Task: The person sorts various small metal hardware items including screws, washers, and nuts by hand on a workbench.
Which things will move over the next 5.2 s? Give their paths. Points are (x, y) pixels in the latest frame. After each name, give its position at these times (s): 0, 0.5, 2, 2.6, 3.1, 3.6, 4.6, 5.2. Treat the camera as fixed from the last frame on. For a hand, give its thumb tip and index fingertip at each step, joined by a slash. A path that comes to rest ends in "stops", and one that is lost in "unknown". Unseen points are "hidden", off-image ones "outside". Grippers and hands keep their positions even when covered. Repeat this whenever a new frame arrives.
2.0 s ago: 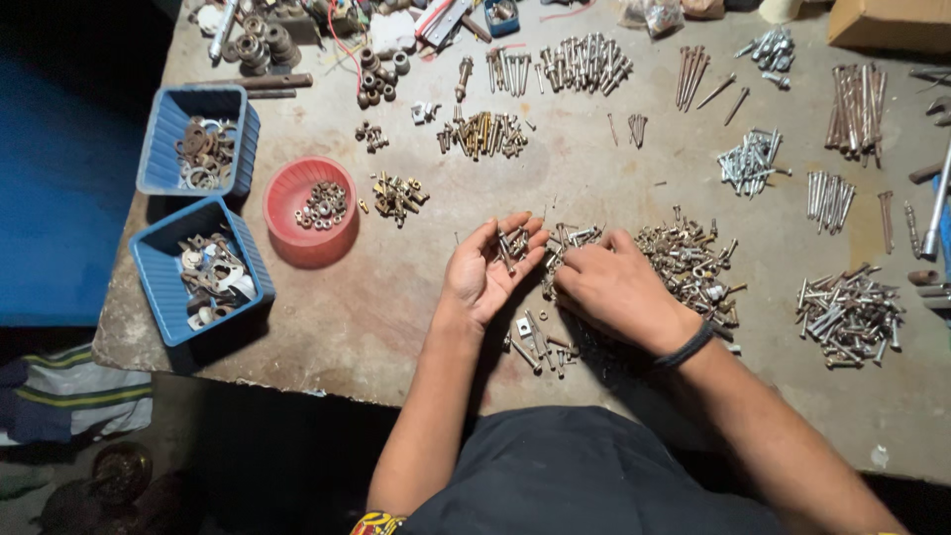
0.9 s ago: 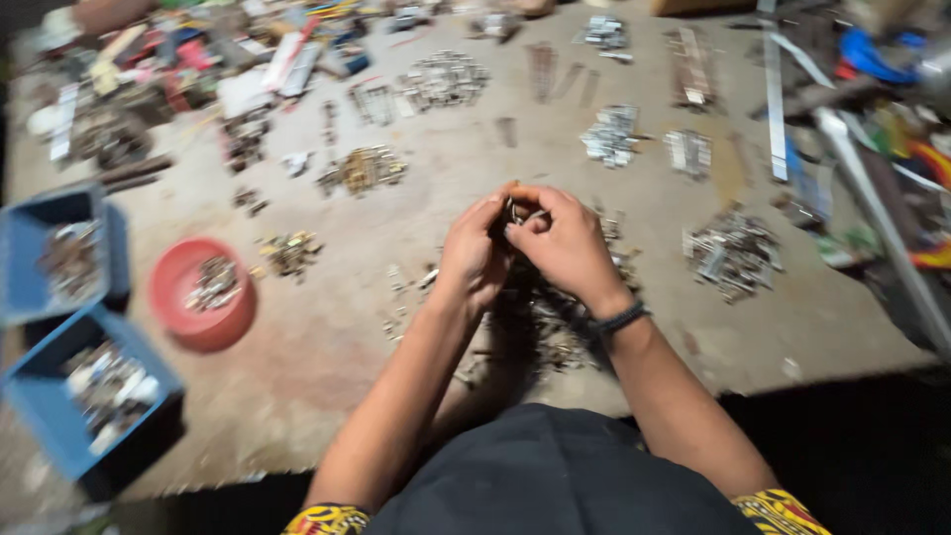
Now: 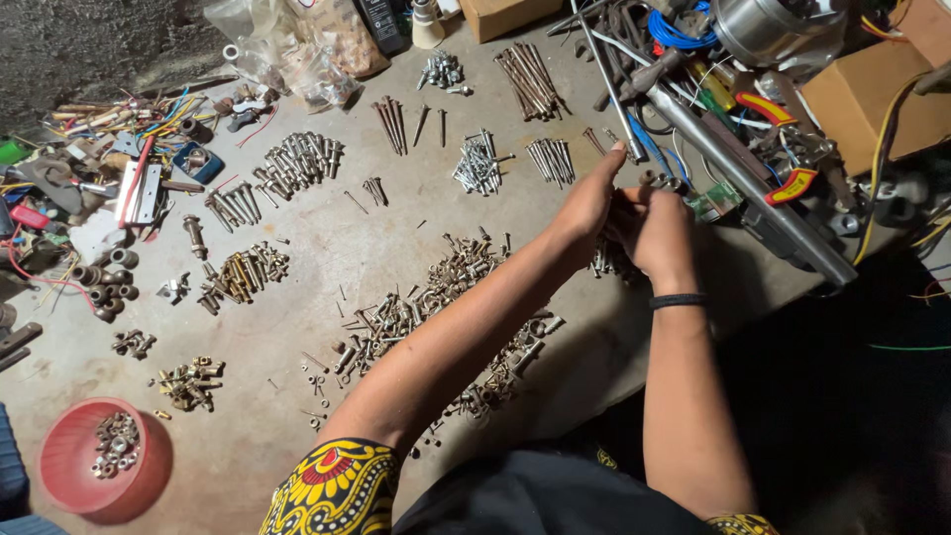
pile of steel screws: (611, 259) (611, 259) (619, 218) hidden hidden (660, 240) (614, 246) (614, 246)
left hand: (617, 147)/(646, 200) (593, 164)/(612, 189) (607, 200)/(592, 179) (655, 230)/(611, 184) (663, 233)/(625, 193) (643, 220)/(621, 191) (439, 262)/(431, 248) (438, 253)/(433, 242)
right hand: (615, 209)/(614, 200) (621, 204)/(621, 188) (609, 216)/(623, 179) (611, 214)/(620, 184) (617, 223)/(630, 198) (683, 213)/(673, 187) (524, 246)/(514, 232) (496, 241)/(495, 228)

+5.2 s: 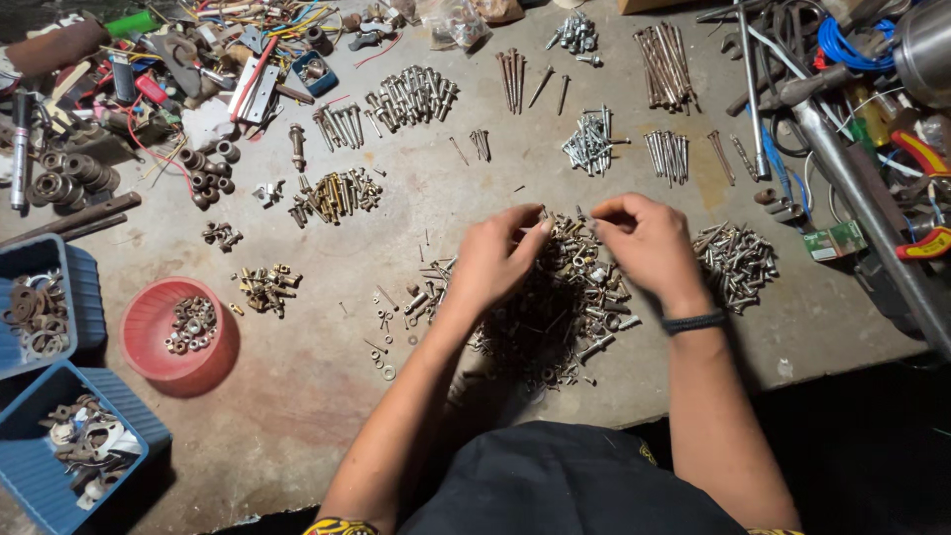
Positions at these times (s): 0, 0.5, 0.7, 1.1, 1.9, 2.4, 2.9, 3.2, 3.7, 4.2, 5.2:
handful of brass screws: hidden hidden hidden (554, 255) (542, 253) (522, 239) (519, 240) (518, 240) (542, 241) (526, 239) (520, 237)
left hand: (543, 226)/(537, 213) (537, 226)/(548, 212) (539, 242)/(552, 212) (538, 213)/(570, 213) (531, 194)/(571, 212) (488, 198)/(534, 207) (482, 200)/(529, 209) (482, 200)/(528, 209) (513, 193)/(557, 207) (487, 199)/(541, 205) (480, 202)/(531, 206)
right hand: (601, 228)/(601, 214) (630, 260)/(623, 243) (627, 263)/(628, 250) (591, 227)/(586, 214) (594, 236)/(588, 230) (591, 233)/(592, 216) (583, 230)/(580, 220) (590, 233)/(593, 226) (570, 237)/(563, 221) (593, 230)/(595, 222) (581, 219)/(583, 212)

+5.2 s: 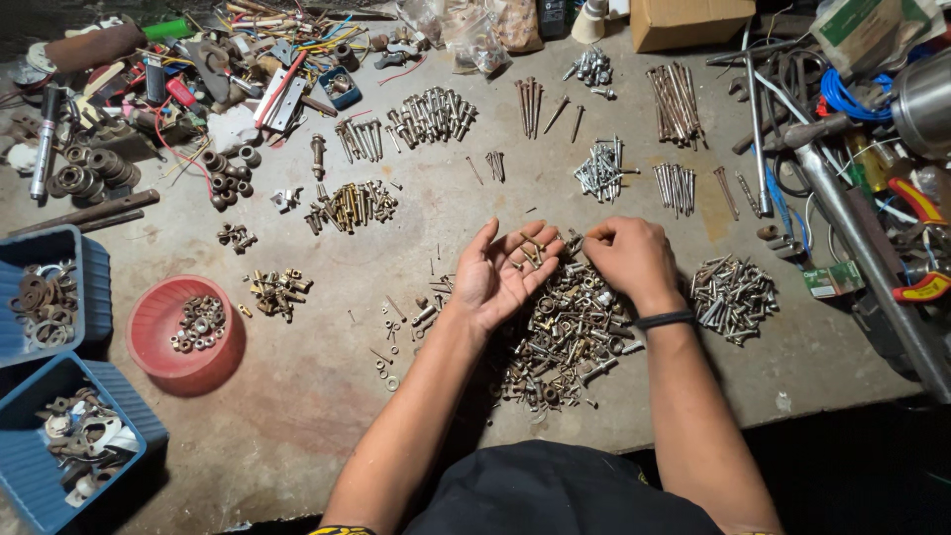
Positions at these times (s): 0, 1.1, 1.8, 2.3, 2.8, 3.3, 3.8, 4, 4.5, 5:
handful of brass screws: (530, 254) (353, 221) hidden hidden hidden hidden hidden hidden hidden hidden
left hand: (493, 219)/(542, 225) (308, 178)/(327, 213) (372, 186)/(389, 182) (561, 255)/(554, 241) (535, 275)/(530, 256) (569, 269)/(569, 244) (531, 251)/(536, 235) (536, 257)/(536, 235) (542, 264)/(544, 244) (550, 256)/(546, 236)
right hand: (590, 239)/(592, 233) (358, 222)/(347, 216) (426, 186)/(409, 176) (605, 247)/(598, 229) (585, 267)/(580, 248) (579, 259)/(575, 241) (564, 267)/(559, 249) (565, 269)/(561, 251) (560, 256)/(566, 243) (558, 256)/(559, 237)

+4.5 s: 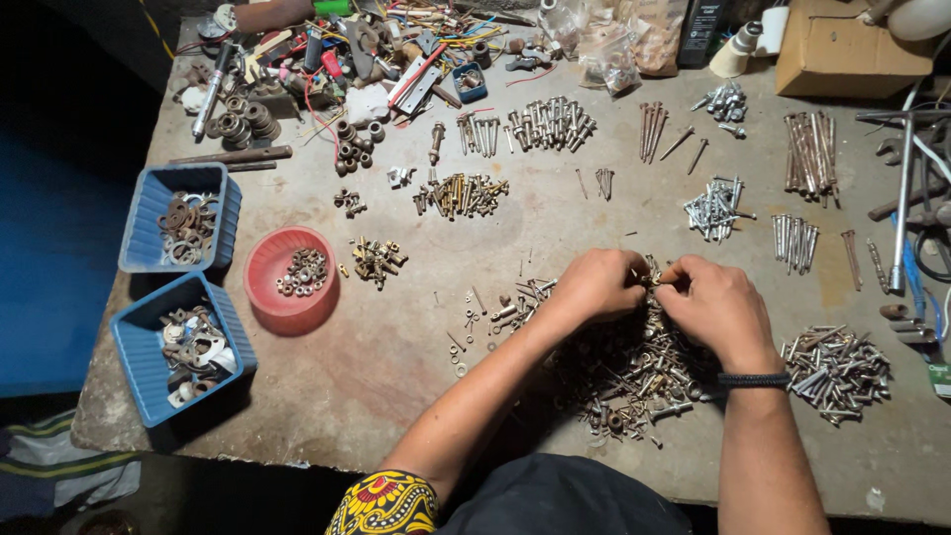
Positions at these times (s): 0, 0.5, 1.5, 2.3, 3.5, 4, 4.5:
short brass bolt: (652, 278) (652, 278) (650, 270) (551, 243) hidden hidden hidden
left hand: (638, 291)/(644, 271) (649, 285)/(648, 264) (643, 265)/(655, 264) (546, 248)/(546, 244) (359, 208)/(359, 196) (621, 280)/(615, 256) (625, 305)/(624, 273)
right hand: (662, 287)/(671, 275) (659, 287)/(664, 268) (663, 278)/(667, 253) (552, 256)/(554, 233) (424, 203)/(423, 187) (664, 285)/(667, 258) (663, 319)/(661, 289)

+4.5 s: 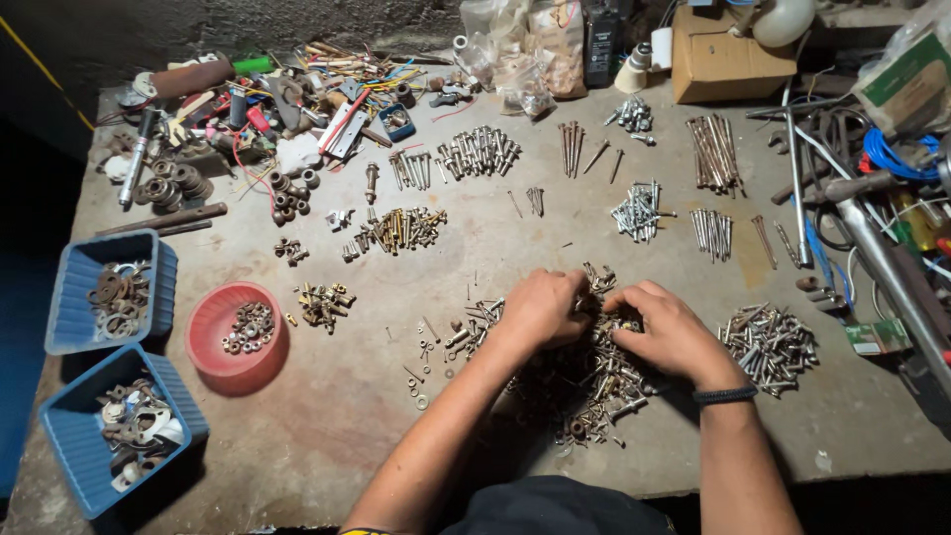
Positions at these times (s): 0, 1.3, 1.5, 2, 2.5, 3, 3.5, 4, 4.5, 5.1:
small metal bolt: hidden hidden hidden hidden (590, 299) (594, 298) (519, 281) (289, 271) hidden hidden
left hand: (579, 324)/(574, 293) (574, 322)/(576, 300) (574, 319)/(582, 297) (575, 306)/(578, 291) (582, 307)/(582, 287) (589, 308)/(585, 292) (511, 289)/(511, 280) (280, 281)/(276, 266) (241, 280)/(246, 270) (553, 283)/(555, 268)
right hand: (616, 333)/(610, 303) (627, 320)/(619, 304) (628, 317)/(621, 304) (633, 305)/(620, 292) (611, 309)/(602, 288) (607, 298)/(600, 283) (529, 281)/(527, 270) (304, 266)/(304, 259) (279, 266)/(285, 259) (573, 282)/(568, 263)

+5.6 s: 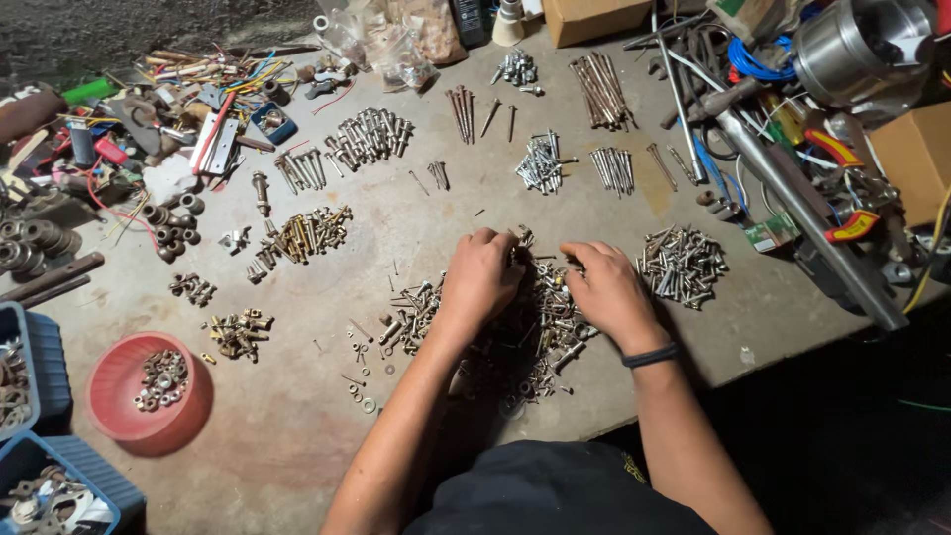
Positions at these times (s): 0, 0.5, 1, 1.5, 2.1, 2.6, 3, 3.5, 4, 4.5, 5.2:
few small dark screws: hidden hidden hidden hidden hidden hidden hidden hidden (486, 265) (442, 266) (448, 272)
left hand: (518, 271)/(513, 239) (518, 270)/(514, 249) (512, 269)/(509, 247) (506, 271)/(504, 260) (522, 281)/(509, 264) (495, 265)/(488, 262) (494, 268)/(487, 265) (494, 261)/(483, 254) (485, 232)/(507, 237) (424, 237)/(455, 234) (433, 242)/(462, 240)
right hand: (569, 270)/(565, 245) (644, 236)/(644, 225) (646, 231)/(642, 221) (543, 248)/(540, 233) (560, 261)/(549, 244) (568, 259)/(558, 242) (565, 261)/(563, 249) (541, 259)/(535, 247) (512, 245)/(504, 228) (550, 277)/(548, 265) (550, 282)/(546, 268)

